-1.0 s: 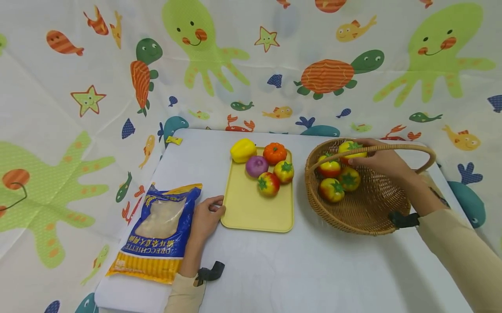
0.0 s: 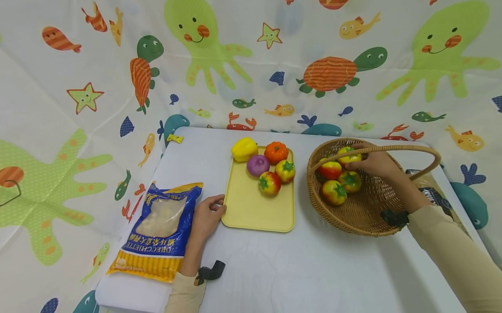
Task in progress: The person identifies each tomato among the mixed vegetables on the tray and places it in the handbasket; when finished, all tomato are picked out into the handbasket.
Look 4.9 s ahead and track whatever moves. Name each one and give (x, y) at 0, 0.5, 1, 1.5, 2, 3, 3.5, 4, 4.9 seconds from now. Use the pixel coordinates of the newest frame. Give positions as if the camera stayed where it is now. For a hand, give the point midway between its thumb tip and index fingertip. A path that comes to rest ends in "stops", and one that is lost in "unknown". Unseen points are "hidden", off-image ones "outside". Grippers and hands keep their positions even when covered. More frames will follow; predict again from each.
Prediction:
yellow-red tomato: (269, 183) (269, 183) (269, 183) (269, 183) (269, 183) (267, 183) (265, 183) (264, 184) (279, 187)
right hand: (345, 156) (349, 154) (357, 159) (338, 185) (281, 185) (260, 184) (260, 184) (258, 185) (273, 187)

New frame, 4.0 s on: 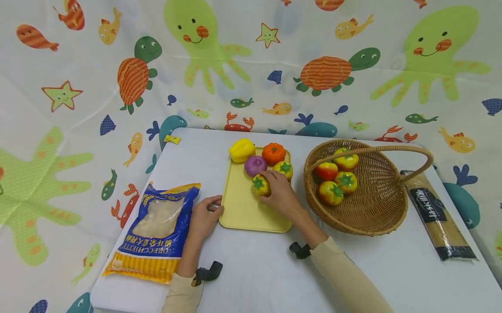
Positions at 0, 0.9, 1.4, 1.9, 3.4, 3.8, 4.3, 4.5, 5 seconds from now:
yellow-red tomato: (261, 184) (277, 187) (320, 186) (349, 171) (343, 163) (343, 165) (343, 165) stops
right hand: (256, 185) (272, 188) (315, 186) (346, 170) (338, 161) stops

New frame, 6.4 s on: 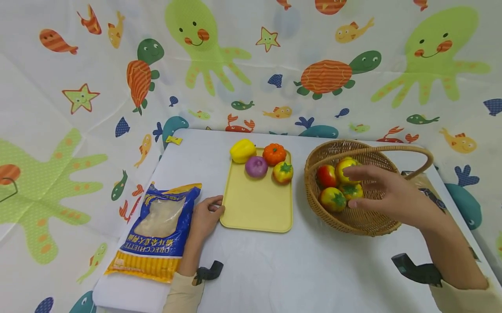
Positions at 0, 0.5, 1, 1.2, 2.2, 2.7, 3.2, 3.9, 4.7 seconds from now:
yellow-red tomato: (283, 172) (283, 172) (283, 172) (283, 172) (282, 170) (283, 171) (283, 171) (277, 172) (271, 187)
right hand: (343, 188) (305, 193) (269, 180) (265, 176) (276, 165) (280, 169) (280, 169) (274, 170) (266, 186)

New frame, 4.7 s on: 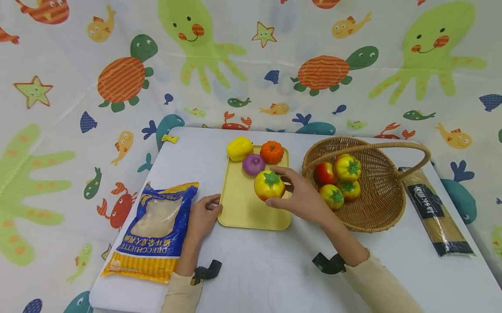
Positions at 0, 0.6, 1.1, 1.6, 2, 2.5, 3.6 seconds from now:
yellow-red tomato: (269, 185) (316, 194) (347, 167) (335, 154) (329, 156) (327, 158) hidden
right hand: (264, 185) (312, 194) (344, 166) (331, 154) (325, 157) (322, 159) unknown

